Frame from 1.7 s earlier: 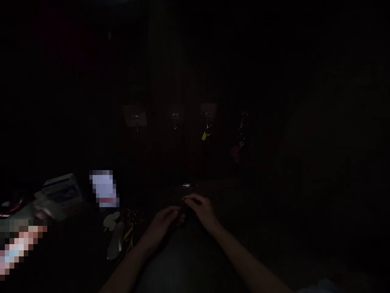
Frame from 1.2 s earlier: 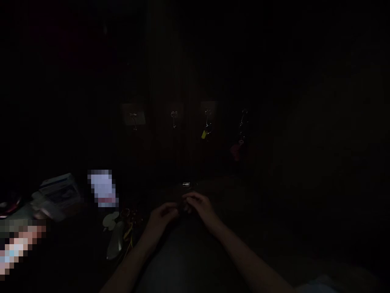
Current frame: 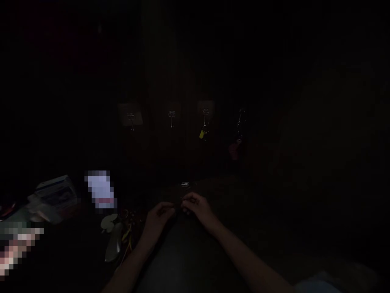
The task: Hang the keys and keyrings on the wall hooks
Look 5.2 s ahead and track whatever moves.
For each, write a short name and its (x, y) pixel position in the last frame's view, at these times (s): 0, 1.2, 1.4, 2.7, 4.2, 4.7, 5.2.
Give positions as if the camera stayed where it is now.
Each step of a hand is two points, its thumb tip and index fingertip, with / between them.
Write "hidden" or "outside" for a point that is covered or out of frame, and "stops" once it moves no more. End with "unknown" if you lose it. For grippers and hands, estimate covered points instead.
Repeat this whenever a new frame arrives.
small dark key on a ring: (179, 208) (209, 130) (209, 130) hidden hidden hidden hidden
silver key on a ring: hidden (194, 205) (194, 205) (194, 205) hidden (177, 210) (176, 210)
left hand: (176, 209)/(174, 207) (173, 207)/(175, 205) (173, 207)/(175, 205) (174, 210)/(176, 208) (176, 217)/(178, 216) (173, 206)/(173, 208) (173, 205)/(177, 205)
right hand: (183, 201)/(183, 200) (211, 122)/(211, 123) (210, 122)/(209, 123) (203, 182)/(200, 182) (194, 202)/(190, 203) (180, 208)/(178, 208) (180, 204)/(179, 207)

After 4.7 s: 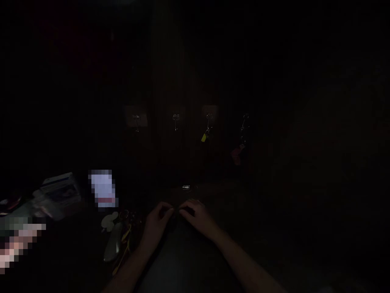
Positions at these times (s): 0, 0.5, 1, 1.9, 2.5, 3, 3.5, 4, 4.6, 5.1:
silver key on a ring: (177, 212) (176, 213) (179, 210) (179, 209) (192, 201) (213, 169) (212, 134) (210, 139) stops
left hand: (173, 209)/(173, 210) (174, 208)/(177, 208) (174, 209)/(174, 200) (171, 204)/(174, 203) (176, 211)/(177, 208) (178, 213)/(180, 213) (179, 215)/(180, 214) stops
right hand: (180, 210)/(178, 211) (180, 207)/(179, 210) (183, 202)/(185, 207) (182, 208)/(183, 207) (193, 195)/(194, 197) (216, 163)/(215, 165) (217, 128)/(215, 129) (212, 132)/(211, 135) (208, 158)/(207, 148) (207, 183)/(204, 179)

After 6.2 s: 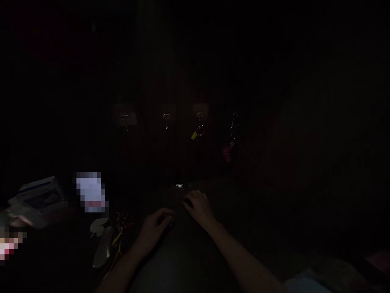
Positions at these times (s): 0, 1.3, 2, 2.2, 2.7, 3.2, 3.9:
small set of silver keys: hidden (171, 212) (194, 186) (206, 173) (209, 133) (204, 133) (201, 132)
left hand: (171, 216)/(174, 215) (166, 205)/(173, 214) (170, 211)/(174, 214) stops
right hand: (185, 203)/(183, 200) (174, 202)/(175, 206) (194, 180)/(195, 182) (206, 163)/(207, 166) (209, 125)/(208, 127) (203, 125)/(203, 127) (202, 144)/(202, 142)

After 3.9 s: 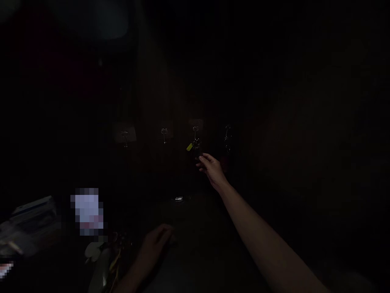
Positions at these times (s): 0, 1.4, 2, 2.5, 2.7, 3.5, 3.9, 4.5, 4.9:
bunch of several silver keys: (179, 199) (177, 203) (173, 216) (172, 223) (170, 223) (170, 223) (175, 215) (195, 164) (196, 146)
left hand: (173, 230)/(175, 233) (174, 229)/(176, 233) (168, 229)/(167, 213) (171, 227)/(172, 232) (168, 224)/(174, 235) (167, 223)/(171, 225) (167, 225)/(171, 221) (168, 226)/(171, 225) (167, 226)/(171, 225)
right hand: (200, 157)/(199, 155) (189, 205)/(186, 203) (176, 214)/(174, 214) (174, 212)/(173, 213) (174, 211)/(173, 210) (174, 212)/(172, 212) (182, 203)/(179, 204) (199, 153)/(197, 153) (198, 136)/(197, 136)

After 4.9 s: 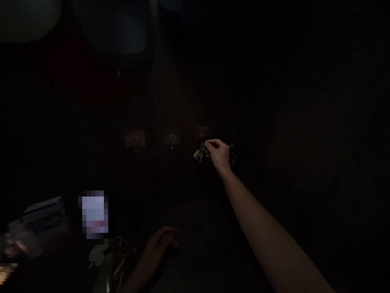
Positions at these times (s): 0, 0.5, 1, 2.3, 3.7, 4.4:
keychain with yellow cord: (120, 266) (120, 266) (120, 266) hidden (151, 260) (152, 258)
left hand: (173, 233)/(176, 232) (174, 233)/(177, 232) (176, 236)/(179, 238) (137, 233)/(139, 233) (149, 232)/(149, 227) (148, 221)/(147, 225)
right hand: (206, 143)/(205, 143) (205, 146)/(203, 144) (201, 166)/(204, 156) (183, 224)/(178, 225) (180, 241)/(177, 241) (176, 236)/(173, 235)

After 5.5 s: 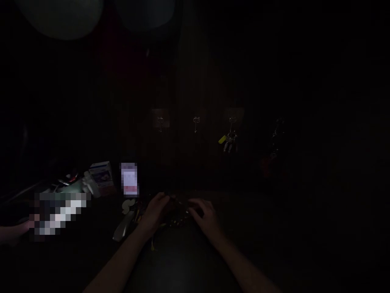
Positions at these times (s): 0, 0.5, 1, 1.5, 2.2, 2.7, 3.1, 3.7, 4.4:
dark reddish keyring: (175, 203) (174, 203) (169, 199) (175, 173) (194, 145) stops
keychain with yellow cord: (166, 225) (166, 225) (166, 225) (166, 225) (166, 225) (166, 225) (166, 225) (166, 225) (187, 215)
left hand: (170, 196)/(170, 197) (170, 196)/(166, 201) (167, 192)/(165, 189) (174, 165)/(171, 161) (198, 135)/(196, 130) (200, 137)/(198, 133) (198, 144)/(194, 143) (182, 187)/(181, 185) (188, 228)/(190, 214)
right hand: (191, 208)/(187, 203) (187, 212)/(186, 214) (190, 210)/(189, 213) (191, 211)/(190, 215) (192, 212)/(191, 215) (192, 213)/(191, 216) (191, 213)/(190, 216) (192, 212)/(191, 216) (202, 203)/(199, 207)

